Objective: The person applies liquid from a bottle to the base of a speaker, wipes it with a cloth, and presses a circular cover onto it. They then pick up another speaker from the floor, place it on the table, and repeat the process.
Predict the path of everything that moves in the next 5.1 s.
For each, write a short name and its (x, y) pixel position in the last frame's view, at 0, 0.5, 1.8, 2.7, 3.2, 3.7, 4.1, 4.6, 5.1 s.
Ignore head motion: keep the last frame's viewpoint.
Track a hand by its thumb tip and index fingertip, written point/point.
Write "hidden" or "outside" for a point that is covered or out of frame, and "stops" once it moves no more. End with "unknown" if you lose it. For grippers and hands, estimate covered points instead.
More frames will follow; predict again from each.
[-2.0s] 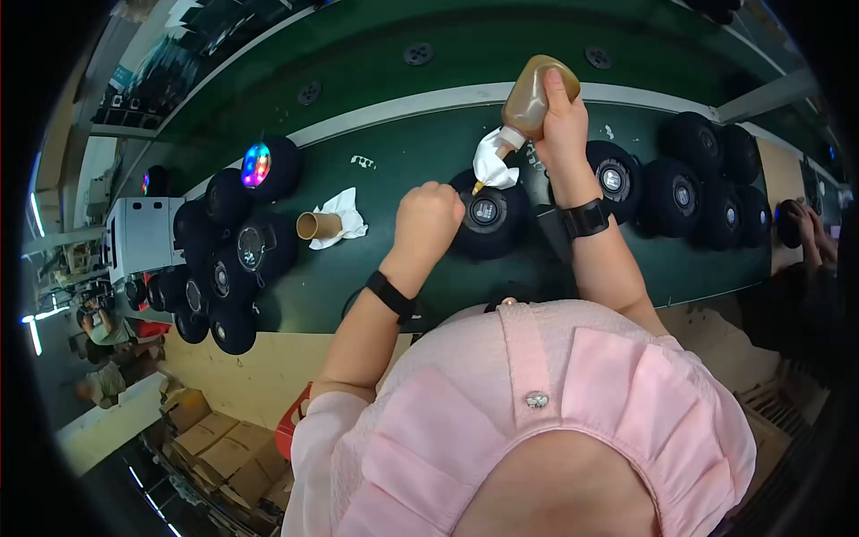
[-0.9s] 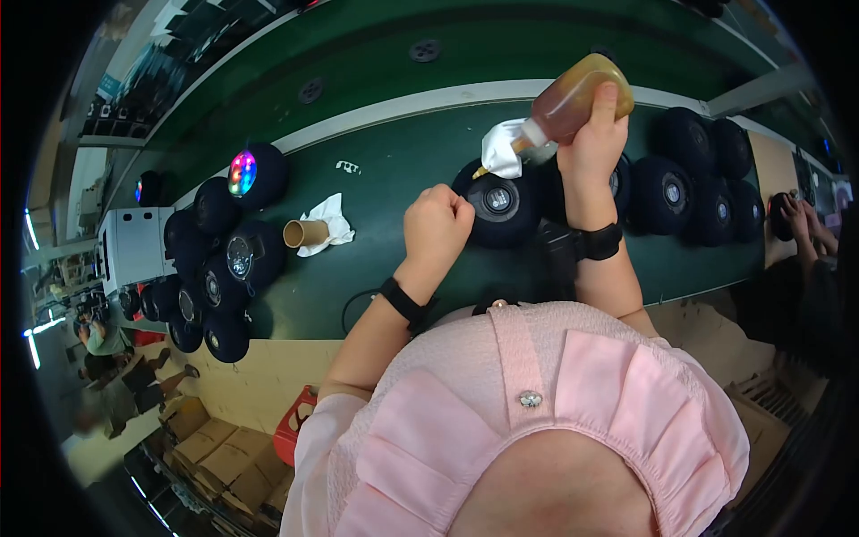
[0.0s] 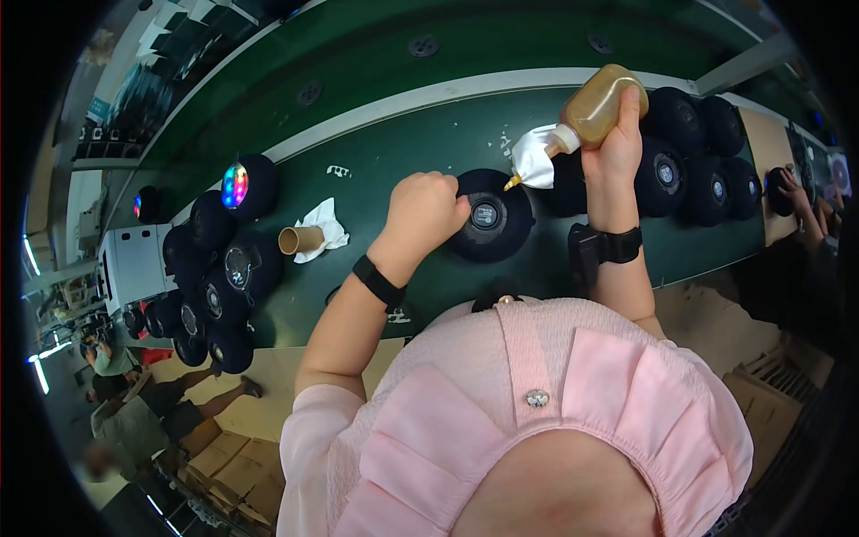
glue bottle with white cloth around nozzle: (596, 109) (589, 109) (507, 112) (583, 105) (615, 107) (535, 90) (506, 99) (535, 104) (492, 99)
navy ball speaker: (487, 216) (488, 217) (487, 213) (461, 192) (459, 190) (464, 197) stops
left hand: (453, 206)/(452, 191) (466, 193)/(473, 177) (438, 195)/(424, 184) (437, 216)/(421, 208) (436, 161)/(438, 147) (421, 175)/(409, 159) (434, 184)/(417, 172) (437, 207)/(421, 192) (421, 213)/(396, 199)
right hand: (637, 92)/(614, 82) (626, 87)/(600, 79) (506, 94)/(531, 78) (626, 87)/(588, 75) (659, 94)/(625, 76) (562, 63)/(552, 61) (518, 74)/(521, 71) (567, 79)/(545, 76) (505, 71)/(510, 69)

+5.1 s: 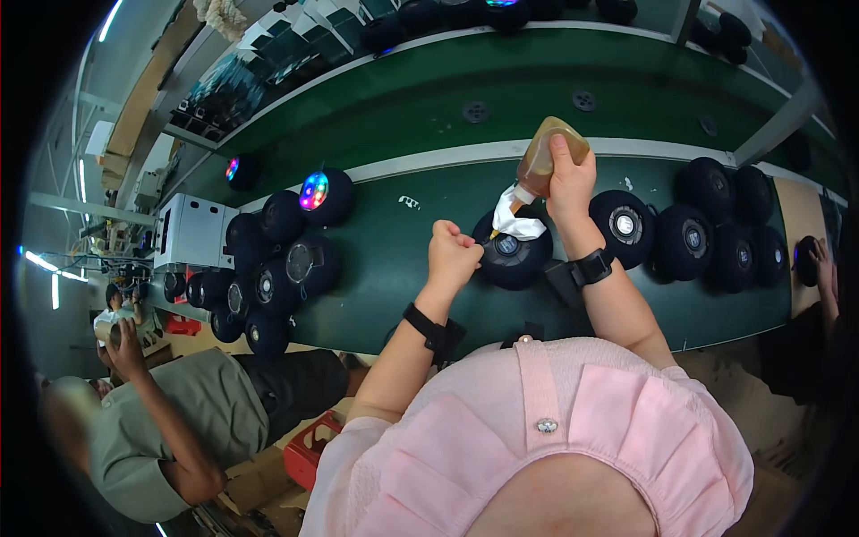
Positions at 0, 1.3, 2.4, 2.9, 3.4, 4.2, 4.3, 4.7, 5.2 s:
glue bottle with white cloth around nozzle: (546, 158) (614, 173) (646, 195) (647, 197) (668, 183) (640, 184) (630, 189) (629, 164) (642, 180)
left hand: (475, 248)/(457, 232) (491, 249)/(476, 229) (518, 252)/(517, 249) (505, 207)/(504, 201) (355, 261)/(346, 262) (508, 254)/(506, 248) (512, 245)/(505, 228) (380, 268)/(370, 268) (526, 240)/(527, 225)
right hand: (557, 136)/(563, 135) (645, 155)/(622, 148) (676, 177)/(647, 169) (677, 180)/(651, 171) (689, 174)/(664, 163) (664, 168)/(643, 159) (633, 190)/(634, 161) (647, 151)/(628, 147) (666, 162)/(639, 158)

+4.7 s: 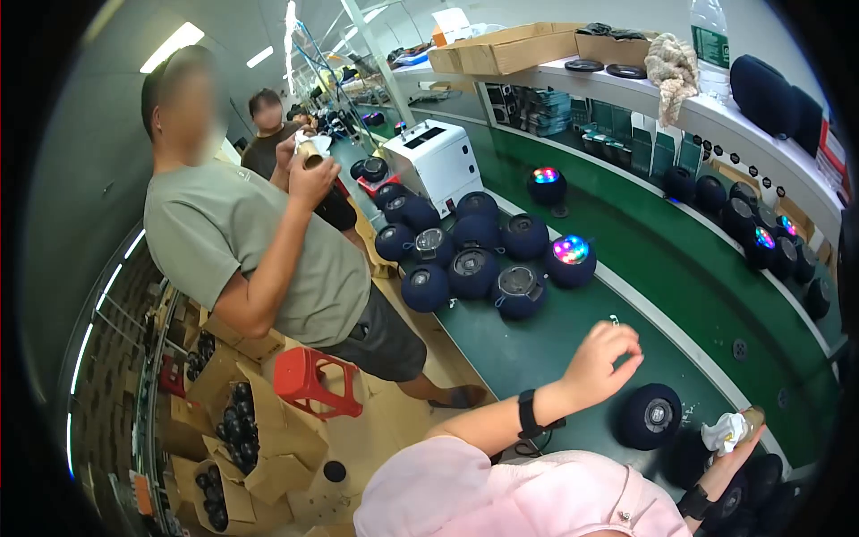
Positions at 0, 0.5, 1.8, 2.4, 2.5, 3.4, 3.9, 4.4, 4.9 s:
glue bottle with white cloth around nozzle: (745, 423) (744, 438) (732, 409) (706, 373) (706, 370) (708, 378) (723, 404) outside outside
navy ball speaker: (648, 416) (646, 416) (635, 414) (636, 415) (636, 414) (638, 414) (641, 415) (667, 401) (746, 426)
left hand: (635, 360)/(633, 355) (668, 416)/(676, 409) (637, 380)/(643, 377) (632, 379)/(636, 369) (634, 379)/(638, 368) (633, 381)/(639, 368) (642, 390)/(644, 370) (652, 421)/(665, 369) (737, 430)/(751, 392)
right hand: (761, 422)/(753, 412) (765, 436)/(754, 423) (755, 404)/(749, 395) (722, 362)/(721, 362) (721, 358)/(720, 360) (729, 370)/(733, 367) (748, 403)/(738, 389) outside/(733, 525) outside

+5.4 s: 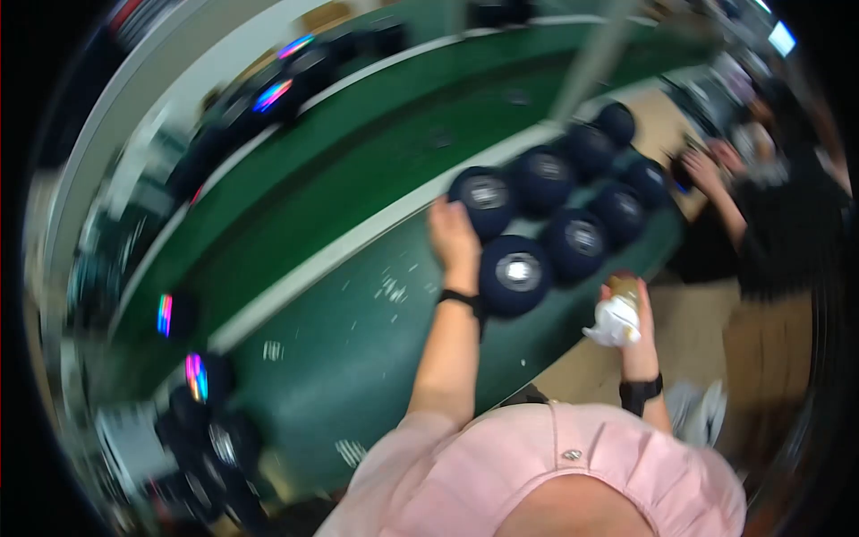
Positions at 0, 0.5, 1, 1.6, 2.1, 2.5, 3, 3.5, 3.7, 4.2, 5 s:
glue bottle with white cloth around nozzle: (621, 295) (627, 252) (417, 301) (400, 299) (401, 299) (410, 260) (383, 297) (403, 345) (402, 446) outside outside
navy ball speaker: (481, 203) (498, 196) stops
navy ball speaker: (179, 315) (179, 315) (179, 315) (177, 300) (184, 301) (198, 335) (366, 386) (371, 396) stops
left hand: (455, 205)/(441, 197) (428, 236)/(414, 232) (223, 357)/(208, 361) (187, 296)/(153, 296) (174, 289)/(162, 303) (176, 355)/(187, 326) (332, 417)/(352, 384) (368, 464)/(365, 454) (391, 505)/(387, 501) outside outside
right hand: (644, 280)/(621, 279) (624, 240)/(593, 249) (411, 271)/(390, 294) (404, 270)/(389, 288) (404, 264)/(388, 281) (395, 275)/(389, 270) (367, 293)/(359, 298) (385, 348)/(379, 361) (388, 450)/(390, 455) outside outside

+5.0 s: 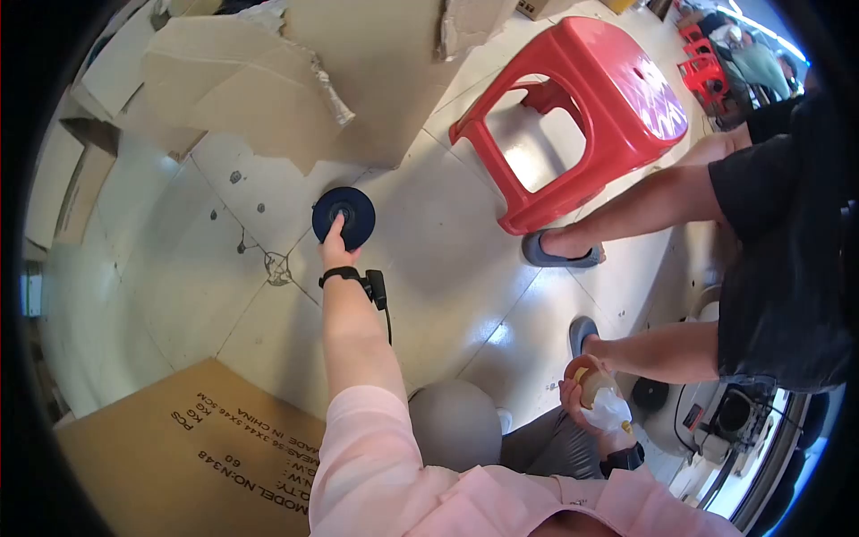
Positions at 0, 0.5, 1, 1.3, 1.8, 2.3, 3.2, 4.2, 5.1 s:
glue bottle with white cloth around nozzle: (596, 391) (710, 512) hidden hidden hidden hidden hidden hidden hidden
navy ball speaker: (344, 219) (493, 355) outside outside hidden hidden hidden hidden hidden
left hand: (341, 215)/(336, 226) (476, 366)/(480, 354) unknown
right hand: (614, 369)/(569, 382) (728, 484)/(711, 492) unknown

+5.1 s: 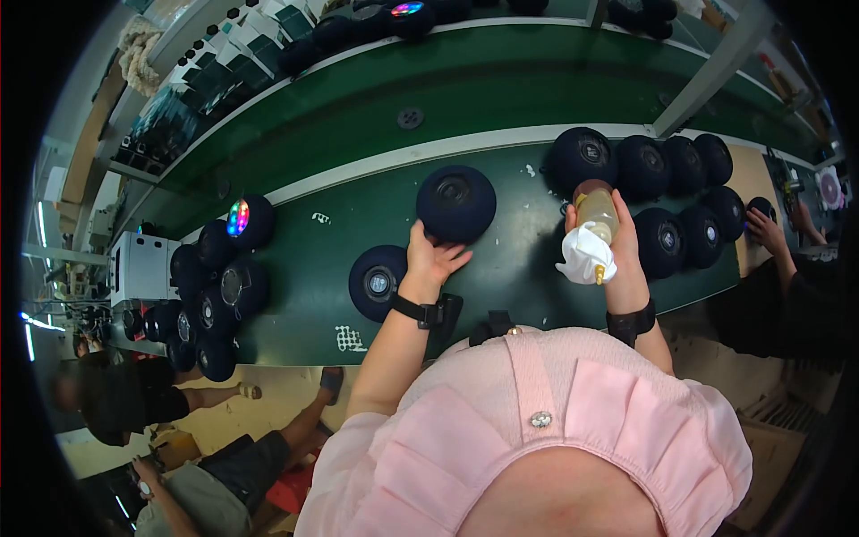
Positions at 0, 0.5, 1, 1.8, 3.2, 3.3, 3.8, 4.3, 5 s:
glue bottle with white cloth around nozzle: (595, 217) (558, 159) (539, 152) (513, 135) (494, 134) (500, 133) (537, 134) (567, 155) (536, 145)
navy ball speaker: (455, 204) (460, 220) (468, 223) (471, 226) (474, 227) (476, 227) (476, 229) (495, 232) (502, 234)
left hand: (423, 215)/(442, 226) (477, 237)/(444, 199) (455, 212)/(441, 193) (436, 203)/(426, 190) (441, 204)/(434, 191) (441, 203)/(433, 191) (443, 209)/(430, 195) (482, 206)/(480, 188) (463, 222)/(447, 206)
right hand: (613, 191)/(582, 195) (589, 136)/(563, 135) (566, 128)/(550, 130) (526, 114)/(525, 114) (478, 129)/(515, 103) (488, 129)/(522, 107) (555, 114)/(553, 115) (590, 137)/(566, 132) (545, 122)/(550, 121)

